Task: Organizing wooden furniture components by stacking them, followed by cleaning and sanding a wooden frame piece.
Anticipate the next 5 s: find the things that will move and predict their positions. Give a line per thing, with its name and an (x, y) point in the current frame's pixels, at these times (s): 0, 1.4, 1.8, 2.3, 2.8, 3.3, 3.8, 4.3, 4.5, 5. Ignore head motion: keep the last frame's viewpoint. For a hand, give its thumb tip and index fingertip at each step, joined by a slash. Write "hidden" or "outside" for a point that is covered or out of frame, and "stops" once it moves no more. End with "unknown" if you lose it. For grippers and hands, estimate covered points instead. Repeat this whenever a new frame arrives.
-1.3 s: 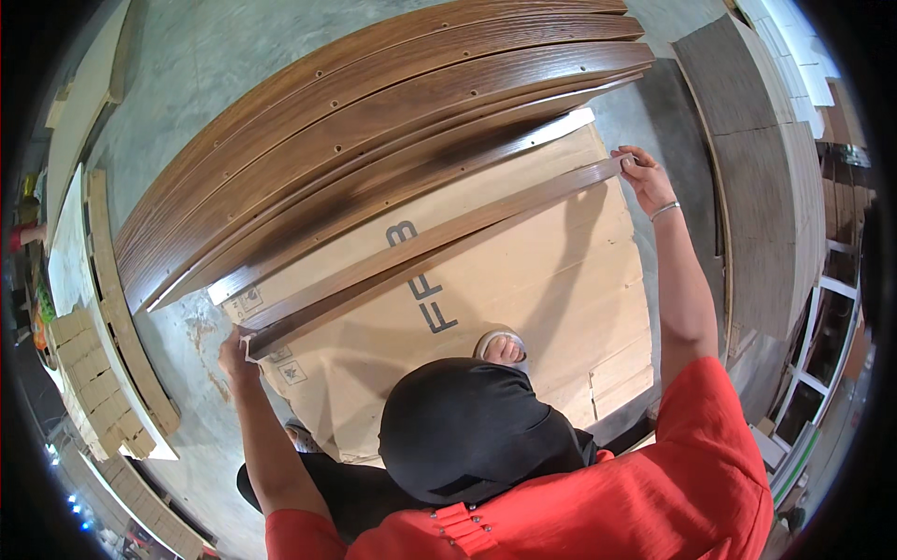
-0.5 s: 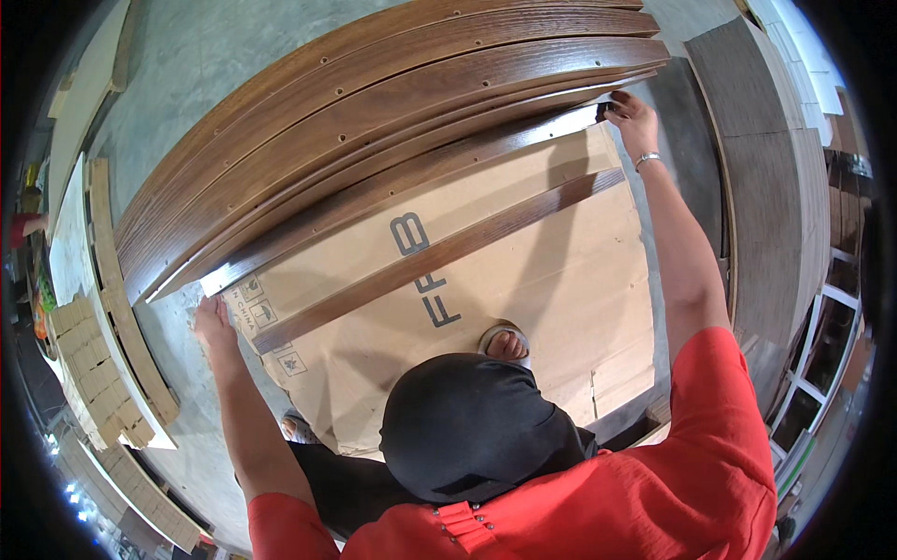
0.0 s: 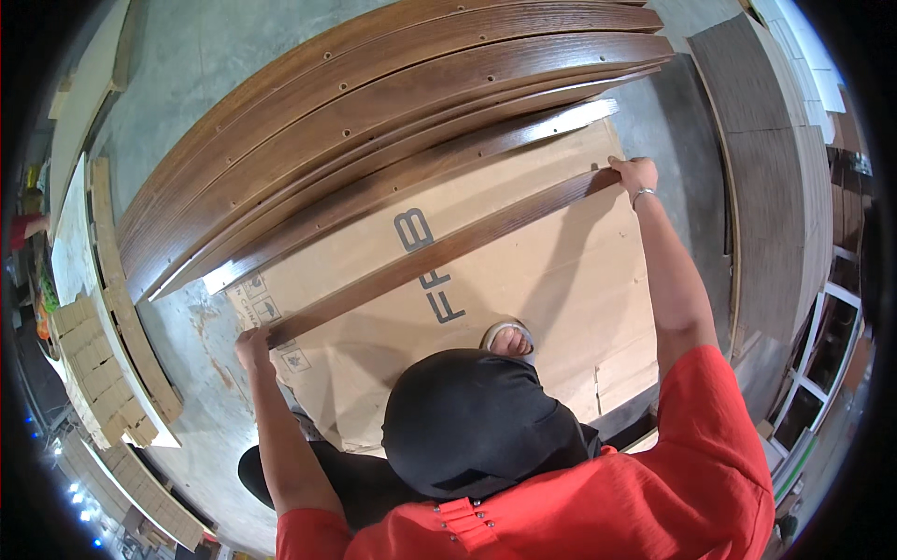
brown wooden slat: (443, 251) (416, 173) (421, 173) (388, 187) (385, 189) (363, 193) stops
left hand: (263, 326)/(260, 329) (198, 284)/(215, 288) (208, 271)/(219, 272) (197, 288)/(217, 276) (197, 299)/(219, 291) (126, 309)/(151, 293) (132, 267)/(152, 270) (175, 356)/(170, 338) (273, 418)/(260, 380) (305, 474)/(298, 446)
right hand: (611, 162)/(623, 170) (615, 102)/(609, 103) (618, 102)/(607, 106) (616, 91)/(600, 98) (628, 89)/(609, 92) (672, 111)/(659, 112) (676, 49)/(660, 51) (677, 55)/(682, 41) (310, 133)/(265, 115) (278, 475)/(267, 461)

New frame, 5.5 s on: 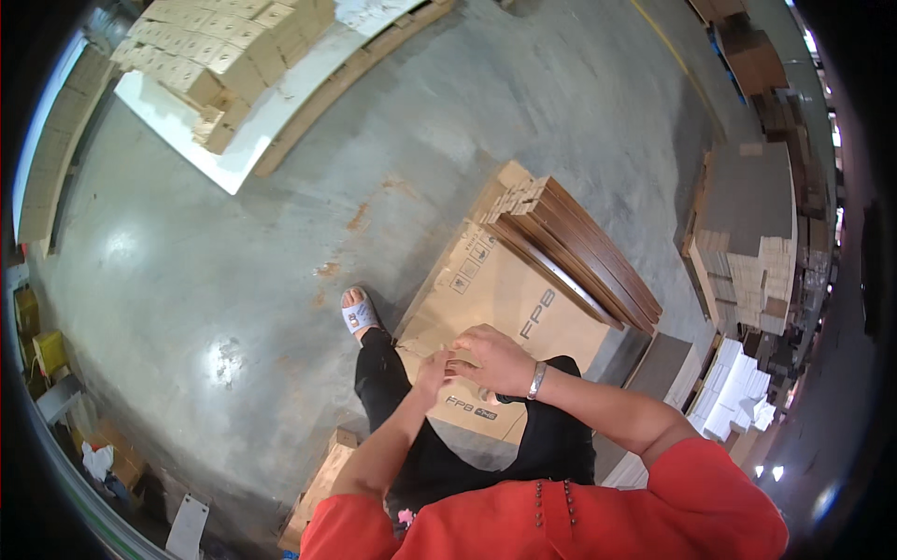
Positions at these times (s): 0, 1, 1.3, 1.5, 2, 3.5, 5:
left hand: (450, 350)/(456, 362) (246, 452)/(258, 455) (181, 413)/(192, 415) (177, 421)/(187, 421) (248, 523)/(255, 517) unknown
right hand: (460, 366)/(455, 346) (413, 250)/(414, 238) (238, 158)/(246, 152) (167, 202)/(175, 195) (128, 371)/(132, 362) unknown

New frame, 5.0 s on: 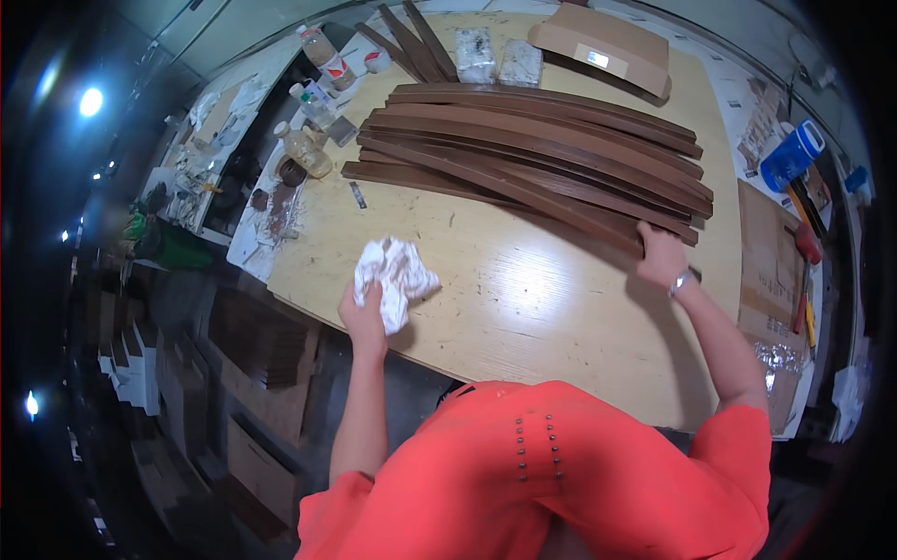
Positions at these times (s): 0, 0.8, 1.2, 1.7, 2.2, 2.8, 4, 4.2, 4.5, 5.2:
stained white cloth: (392, 277) (484, 160) stops
long brown wooden frame piece: (507, 183) (467, 312) (479, 301) (465, 315) (473, 316) (475, 324) (464, 274) (447, 278) (461, 323) (472, 311)
small gray sanding block: (287, 233) (287, 233) (287, 233) (270, 229) (271, 230) (323, 252) (327, 264) (320, 290) (338, 328) (311, 237)
left hand: (377, 285)/(373, 274) (413, 272)/(424, 265) (351, 271)/(359, 271) (274, 233)/(269, 228) (274, 234)/(268, 233) (331, 258)/(323, 246) (334, 265)/(333, 259) (321, 290)/(325, 285) (339, 329)/(340, 322) (315, 238)/(312, 242)
right hand: (647, 262)/(643, 234) (631, 423)/(639, 401) (604, 447)/(625, 432) (584, 473)/(597, 463) (601, 469)/(615, 455) (594, 474)/(608, 457) (599, 420)/(615, 401) (593, 419)/(598, 401) (603, 426)/(595, 404) (643, 400)/(638, 400)

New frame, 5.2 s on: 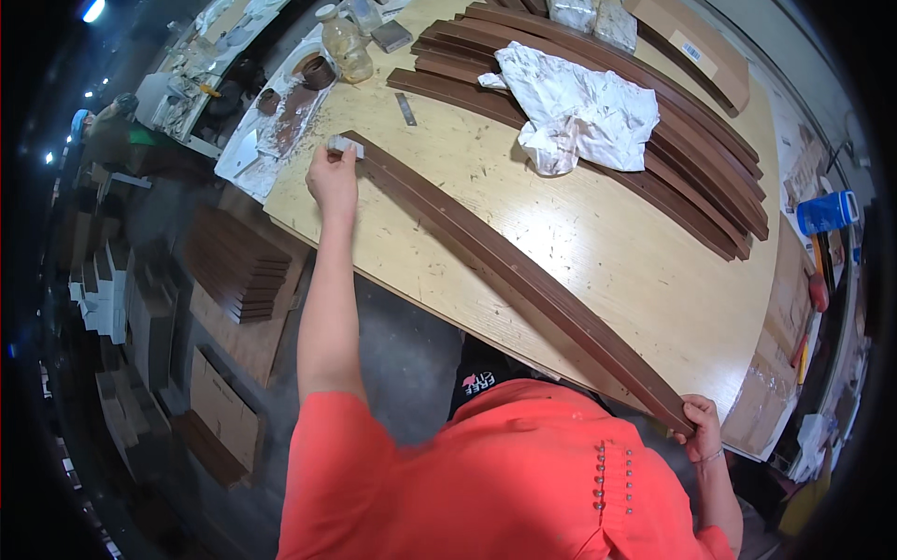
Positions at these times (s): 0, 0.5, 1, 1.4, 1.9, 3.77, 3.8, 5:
long brown wooden frame piece: (523, 272) (526, 276) (556, 295) (599, 326) (655, 366) (683, 392) (684, 391) (653, 365)
small gray sanding block: (346, 147) (421, 191) (532, 268) (682, 419) (729, 463) (764, 464) (762, 462) (731, 423)
left hand: (350, 148)/(343, 154) (425, 196)/(415, 196) (520, 265)/(507, 260) (666, 412)/(670, 404) (697, 448)/(717, 443) (737, 433)/(747, 430) (734, 438)/(746, 435) (698, 400)/(707, 395)
right hand: (688, 404)/(679, 402) (689, 395)/(682, 396) (692, 397)/(682, 392) (701, 402)/(684, 392) (704, 402)/(691, 385) (704, 430)/(719, 406) (704, 432)/(719, 407) (699, 424)/(717, 400)

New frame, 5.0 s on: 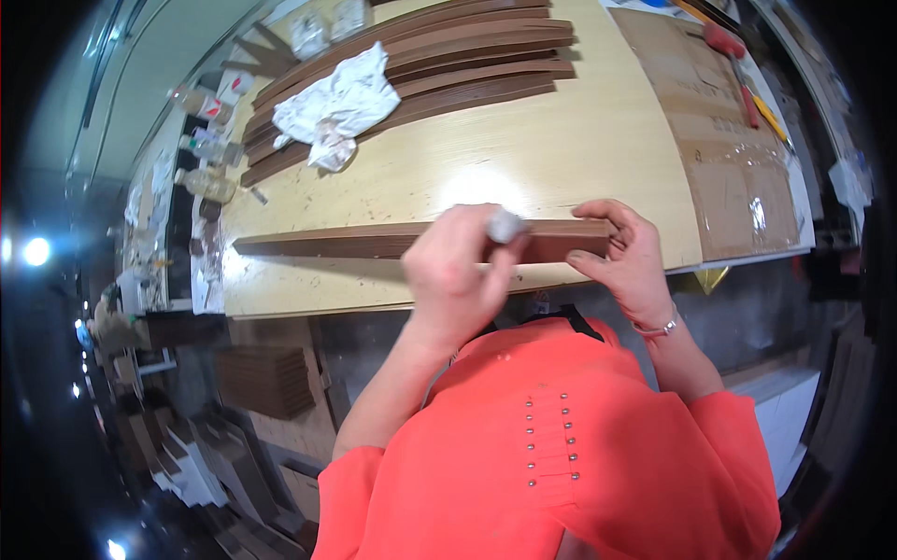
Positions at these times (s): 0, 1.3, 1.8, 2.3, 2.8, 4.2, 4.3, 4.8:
long brown wooden frame piece: (413, 241) (404, 254) (416, 253) (417, 251) (413, 250) (414, 219) (429, 218) (414, 225)
small gray sanding block: (505, 225) (241, 246) (228, 251) (294, 249) (238, 262) (553, 198) (608, 201) (573, 217)
left hand: (503, 234)/(494, 221) (244, 247)/(239, 253) (236, 249)/(232, 255) (297, 250)/(288, 251) (244, 263)/(240, 270) (549, 208)/(540, 180) (595, 209)/(592, 182) (567, 217)/(563, 195)
right hand: (569, 256)/(575, 216) (623, 278)/(636, 243) (628, 276)/(641, 241) (648, 235)/(631, 213) (644, 223)/(623, 199) (568, 218)/(598, 161) (568, 219)/(606, 164) (567, 216)/(597, 171)

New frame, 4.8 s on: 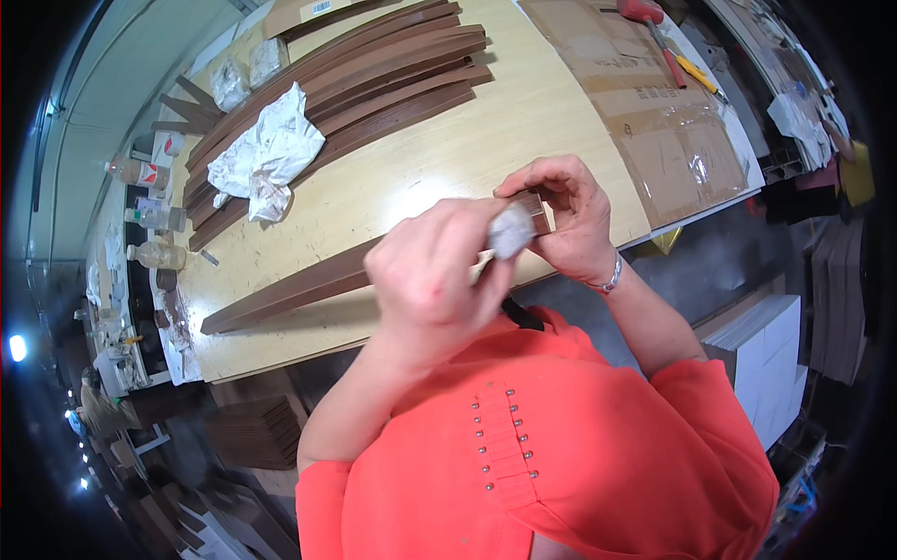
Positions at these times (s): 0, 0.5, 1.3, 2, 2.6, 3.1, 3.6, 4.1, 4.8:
long brown wooden frame piece: (362, 266) (363, 259) (379, 276) (392, 261) (378, 266) (382, 264) (371, 266) (370, 264) (365, 277)
small gray sanding block: (510, 231) (393, 255) (306, 296) (438, 229) (534, 232) (456, 225) (279, 298) (468, 219) (471, 198)
left hand: (505, 232)/(496, 213) (392, 256)/(374, 248) (313, 296)/(301, 295) (455, 228)/(439, 218) (514, 232)/(521, 208) (467, 239)/(458, 221) (286, 297)/(278, 299) (474, 229)/(471, 203) (481, 210)/(469, 198)
right hand: (506, 227)/(528, 179) (517, 227)/(527, 193) (525, 241)/(526, 225) (500, 247)/(525, 195) (500, 245)/(523, 193) (497, 246)/(519, 195) (509, 237)/(528, 190) (568, 159)/(501, 192) (519, 225)/(510, 214)

